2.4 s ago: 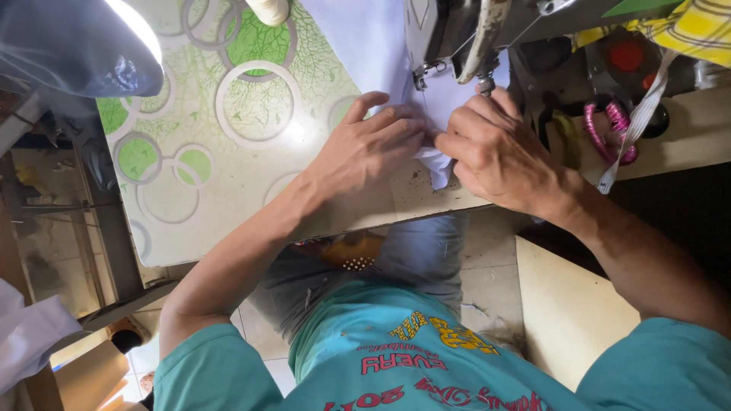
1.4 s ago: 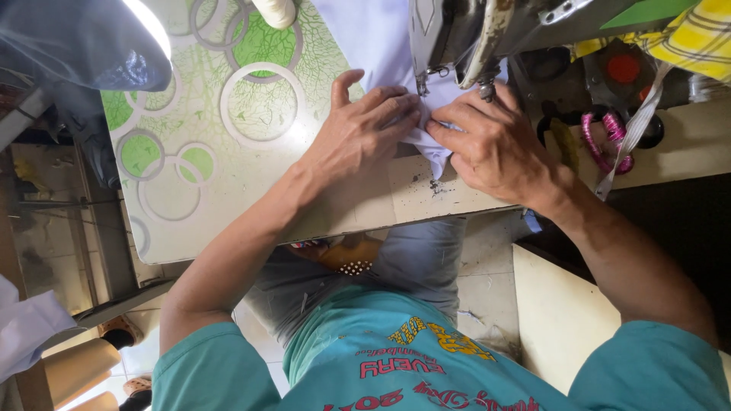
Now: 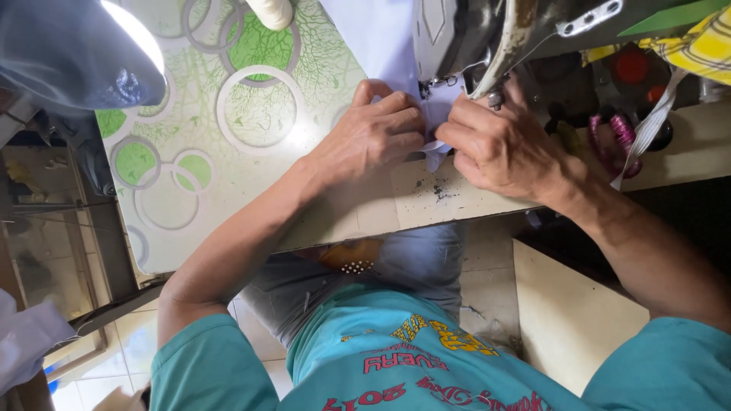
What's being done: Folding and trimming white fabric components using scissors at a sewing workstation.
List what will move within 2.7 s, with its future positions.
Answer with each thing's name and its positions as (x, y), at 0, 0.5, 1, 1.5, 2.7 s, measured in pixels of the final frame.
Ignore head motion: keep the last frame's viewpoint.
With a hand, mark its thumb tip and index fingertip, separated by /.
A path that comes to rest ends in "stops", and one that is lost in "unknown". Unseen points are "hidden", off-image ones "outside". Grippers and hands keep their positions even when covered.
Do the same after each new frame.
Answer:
white fabric piece: (383, 40) (383, 34) (377, 26) (376, 22) (371, 20)
left hand: (430, 138)/(418, 138) (425, 140)/(425, 134) (418, 115)/(435, 123) (408, 112)/(422, 122) (429, 122)/(434, 126)
right hand: (463, 129)/(463, 144) (462, 134)/(455, 147) (468, 114)/(465, 131) (469, 112)/(467, 123) (451, 124)/(437, 116)

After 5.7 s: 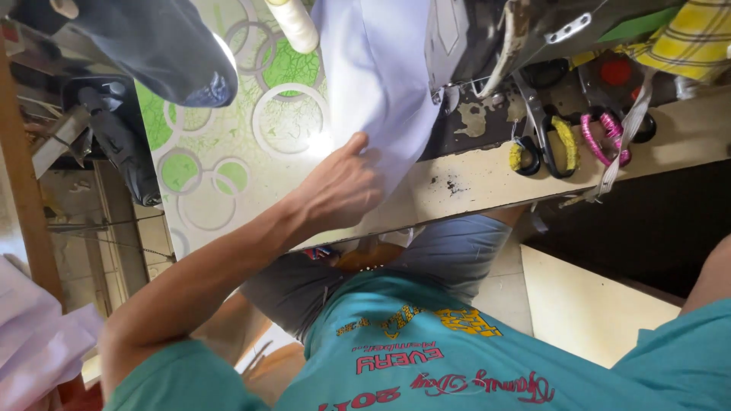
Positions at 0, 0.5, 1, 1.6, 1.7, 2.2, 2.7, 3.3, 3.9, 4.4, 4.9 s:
white fabric piece: (375, 74) (371, 112) (365, 121) (358, 123) (357, 122) (354, 125) (358, 128) (307, 121) (320, 167) (314, 212) (322, 201)
scissors with yellow-wrapped handles: (537, 123) (537, 123) (554, 125) (419, 205) (415, 203) (405, 201) (447, 200) (380, 235) (428, 226) (402, 206) (407, 208)
left hand: (366, 192)/(358, 199) (328, 188)/(329, 197) (311, 192)/(314, 205) (313, 190)/(312, 203) (315, 191)/(312, 203) (310, 190)/(311, 203) (327, 219)/(312, 196) (265, 179)/(287, 184) (256, 291)/(246, 277) (359, 118)/(364, 115) (338, 61)/(343, 68)

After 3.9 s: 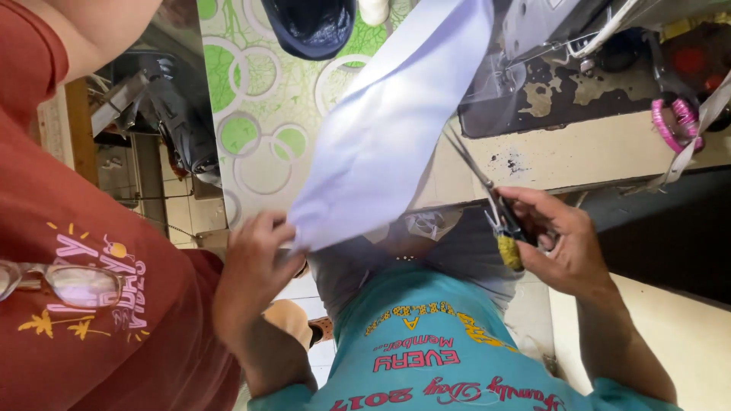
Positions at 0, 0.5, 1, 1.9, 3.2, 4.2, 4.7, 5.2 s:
white fabric piece: (388, 131) (370, 181) (380, 170) (363, 152) (366, 160) (367, 182) (387, 169) (394, 162)
scissors with yellow-wrapped handles: (493, 196) (466, 178) (471, 180) (460, 147) (459, 151) (467, 196) (460, 190) (468, 159)
left hand: (315, 249)/(305, 235) (428, 87)/(433, 85) (417, 27)/(419, 36) (384, 99)/(385, 86) (352, 143)/(352, 124) (409, 84)/(405, 83) (407, 86)/(409, 94) (418, 106)/(428, 105)
right hand: (509, 241)/(497, 192) (479, 210)/(470, 177) (484, 218)/(473, 183) (462, 202)/(466, 156) (467, 198)/(461, 156) (483, 245)/(477, 197) (475, 202)/(458, 185) (482, 199)/(477, 166)

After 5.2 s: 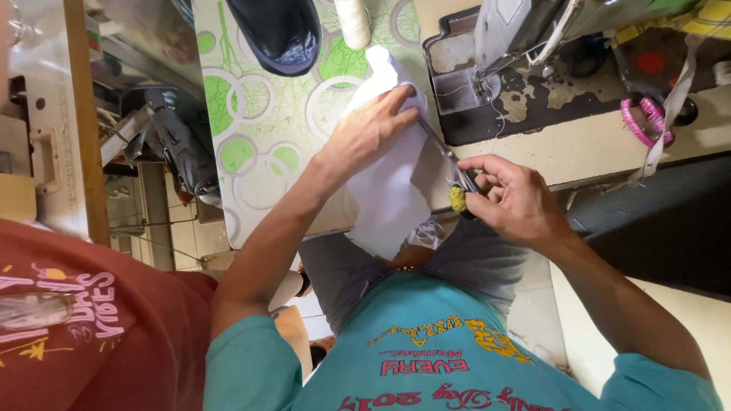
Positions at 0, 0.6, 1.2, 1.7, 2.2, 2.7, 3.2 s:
white fabric piece: (386, 171) (382, 168) (394, 162) (385, 160) (389, 161) (381, 152) (399, 150)
scissors with yellow-wrapped handles: (453, 162) (445, 137) (436, 119) (417, 107) (418, 106) (554, 157) (558, 124)
left hand: (405, 118)/(415, 116) (393, 90)/(394, 95) (379, 65)/(378, 74) (379, 65)/(377, 77) (379, 65)/(377, 76) (363, 67)/(365, 78) (394, 109)/(393, 96)
right hand: (471, 199)/(464, 170) (462, 181)/(455, 144) (444, 153)/(445, 129) (433, 142)/(432, 126) (433, 140)/(425, 109) (556, 191)/(559, 164) (389, 175)/(439, 90)

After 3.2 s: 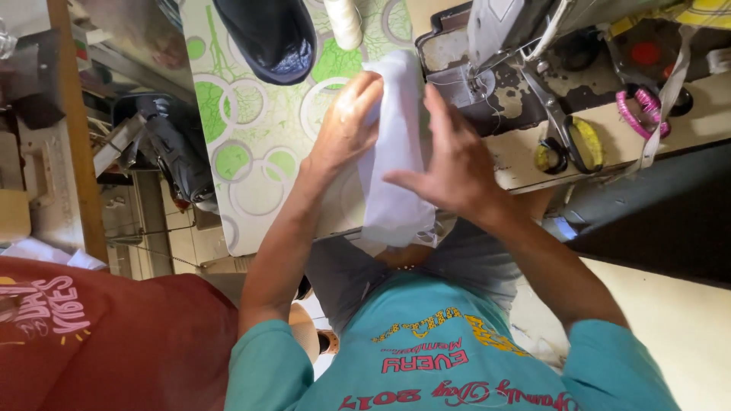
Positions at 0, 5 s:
white fabric piece: (396, 148) (454, 139)
left hand: (390, 107)/(388, 93) (446, 119)/(450, 112)

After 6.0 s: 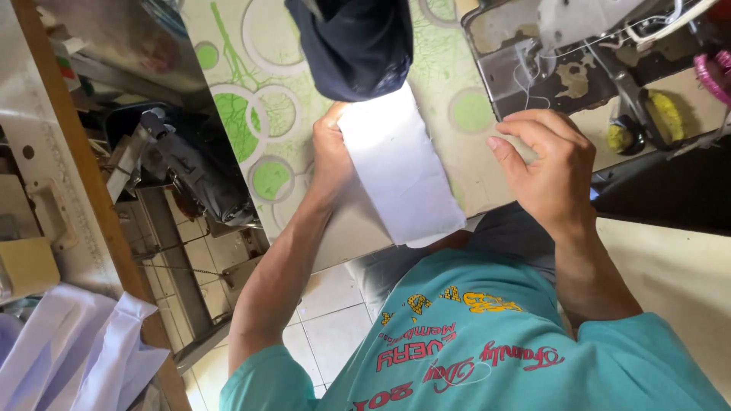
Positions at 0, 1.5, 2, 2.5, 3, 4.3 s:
white fabric piece: (400, 166) (370, 183) (410, 205) (463, 206) (483, 200) (459, 214)
left hand: (379, 125)/(368, 116) (353, 150)/(361, 139) (385, 174)/(372, 157) (424, 185)/(435, 178) (446, 192)/(455, 185) (442, 140)/(450, 163)
right hand: (489, 139)/(497, 130) (376, 206)/(371, 151) (421, 190)/(401, 163) (498, 164)/(486, 146) (519, 144)/(508, 135) (479, 204)/(483, 182)

